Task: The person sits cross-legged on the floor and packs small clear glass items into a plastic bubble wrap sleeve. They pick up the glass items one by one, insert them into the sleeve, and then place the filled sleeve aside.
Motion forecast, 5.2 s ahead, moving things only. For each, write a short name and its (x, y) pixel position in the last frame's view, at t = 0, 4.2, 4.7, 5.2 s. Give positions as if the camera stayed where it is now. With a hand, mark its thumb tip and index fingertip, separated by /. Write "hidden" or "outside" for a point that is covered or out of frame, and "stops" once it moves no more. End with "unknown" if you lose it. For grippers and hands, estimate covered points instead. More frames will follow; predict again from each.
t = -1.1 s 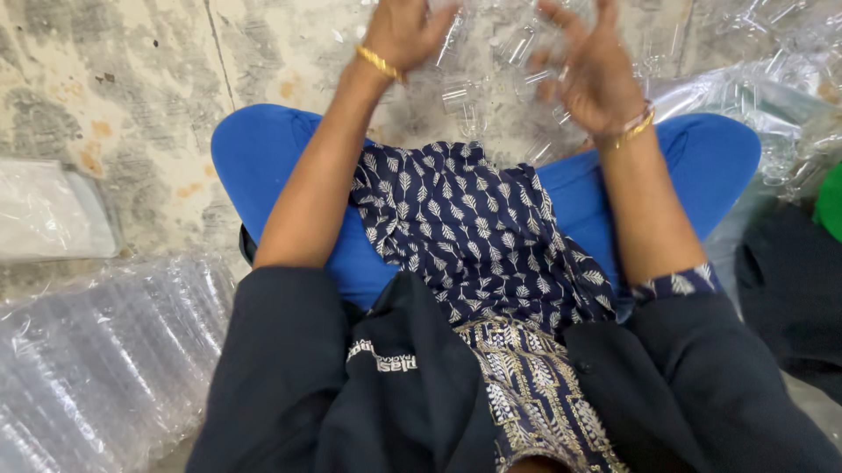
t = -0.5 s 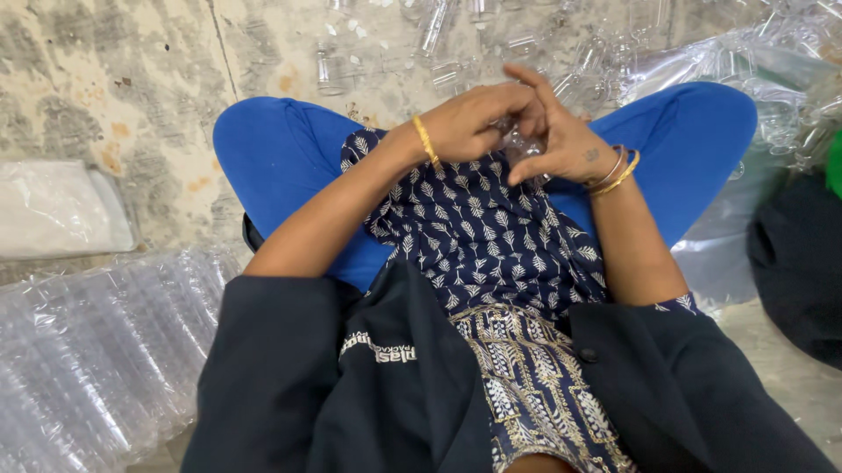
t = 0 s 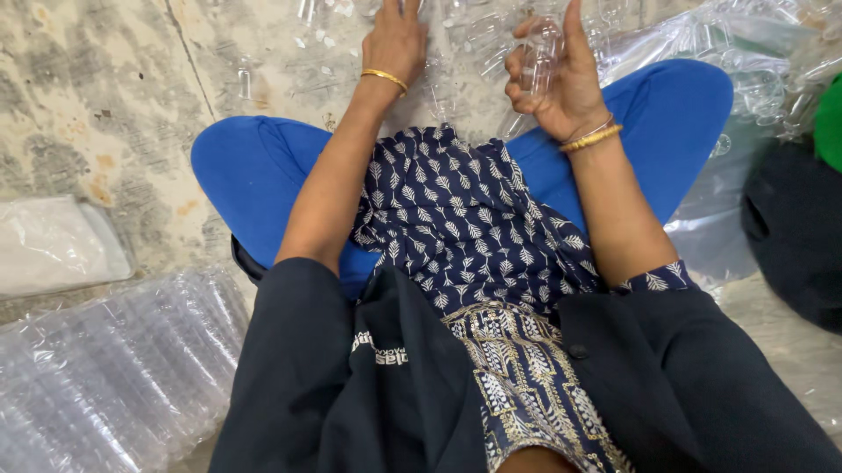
stack of clear cups: (541, 55) (592, 50) (513, 44) (472, 123)
left hand: (427, 16)/outside outside outside (403, 160)/(411, 115)
right hand: (577, 6)/(521, 33) (638, 0)/(576, 16) (552, 39)/(504, 75) (524, 114)/(520, 97)

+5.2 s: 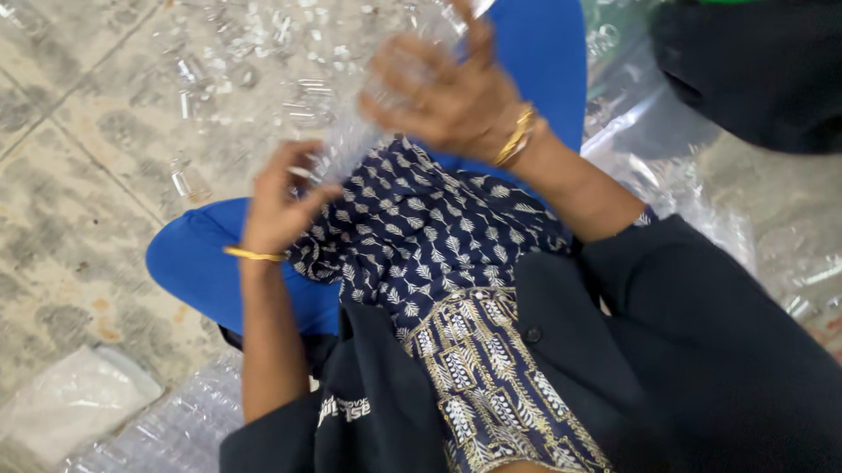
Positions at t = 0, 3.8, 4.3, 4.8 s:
stack of clear cups: (364, 129) (242, 129) (241, 122) (415, 52)
left hand: (335, 189)/(322, 147) (333, 182)/(310, 160) (337, 180)/(313, 158) (487, 115)/(461, 81)

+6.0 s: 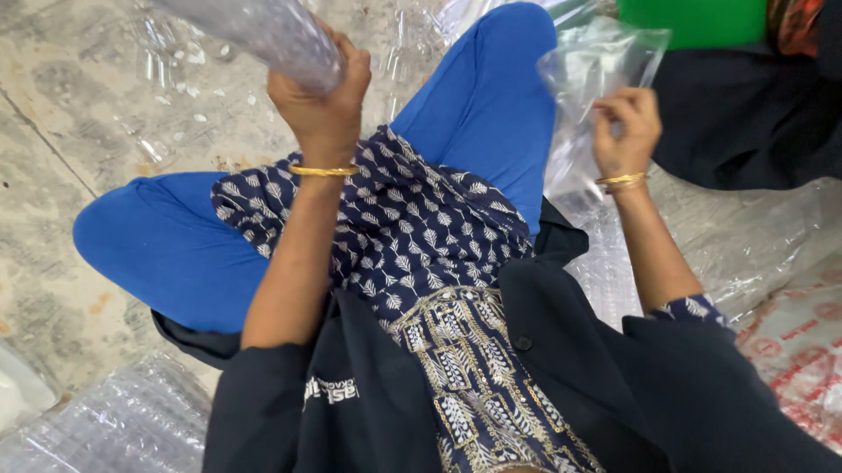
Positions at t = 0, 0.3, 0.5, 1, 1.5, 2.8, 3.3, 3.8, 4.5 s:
stack of clear cups: (263, 33) (441, 53) (525, 60) (426, 62) (266, 63) (380, 89) (374, 134) (360, 162) (358, 172)
clear plastic sleeve: (599, 92) (576, 108) (579, 124) (548, 105) (472, 70) (323, 153) (317, 210) (321, 227) (316, 233)
left hand: (369, 52)/(350, 39) (467, 96)/(444, 59) (491, 125)/(476, 77) (486, 124)/(478, 101) (394, 104)/(379, 87) (357, 182)/(340, 128) (384, 250)/(360, 190) (383, 281)/(381, 225) (254, 115)/(224, 64)
right hand: (598, 107)/(595, 99) (575, 122)/(584, 121) (545, 141)/(556, 150) (536, 123)/(548, 118) (551, 77)/(516, 36) (299, 314)/(220, 321) (300, 376)/(200, 419) (435, 78)/(435, 39) (567, 140)/(544, 141)

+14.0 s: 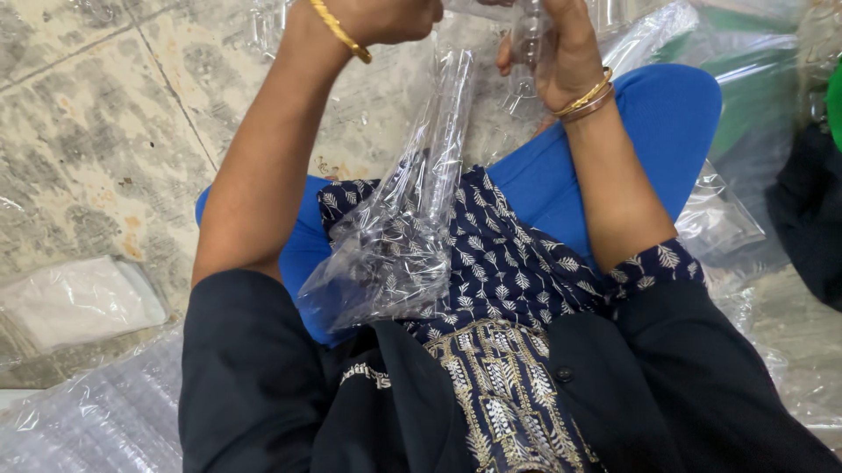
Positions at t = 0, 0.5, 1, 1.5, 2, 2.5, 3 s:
stack of clear cups: (447, 131) (447, 131) (447, 131) (447, 131) (450, 123) (453, 115) (417, 137)
clear plastic sleeve: (401, 217) (401, 217) (401, 217) (401, 217) (417, 187) (393, 175) (365, 187)
stack of clear cups: (529, 33) (536, 45) (477, 50) (385, 147) (302, 241) (353, 226) (366, 181)
right hand: outside/(517, 2) outside (506, 61)/(465, 61) (432, 140)/(423, 110) (421, 222)/(383, 216) (402, 258)/(341, 248) (384, 285)/(314, 253)

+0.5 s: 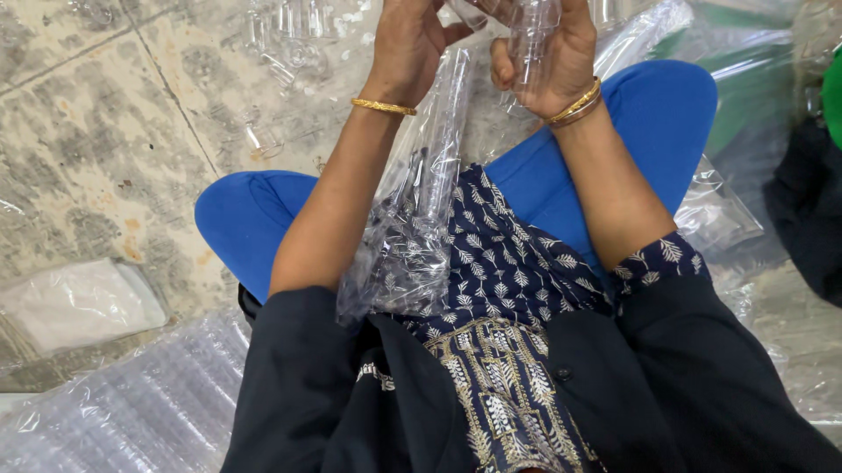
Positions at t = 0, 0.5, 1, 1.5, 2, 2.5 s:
stack of clear cups: (443, 131) (443, 131) (443, 131) (447, 123) (451, 114) (416, 137)
clear plastic sleeve: (408, 217) (408, 217) (408, 217) (416, 186) (392, 174) (364, 187)
stack of clear cups: (533, 43) (474, 49) (383, 145) (302, 241) (352, 226) (364, 180)
right hand: outside (502, 59)/(461, 60) (429, 138)/(420, 108) (419, 220)/(382, 215) (401, 256)/(340, 247) (384, 284)/(313, 252)

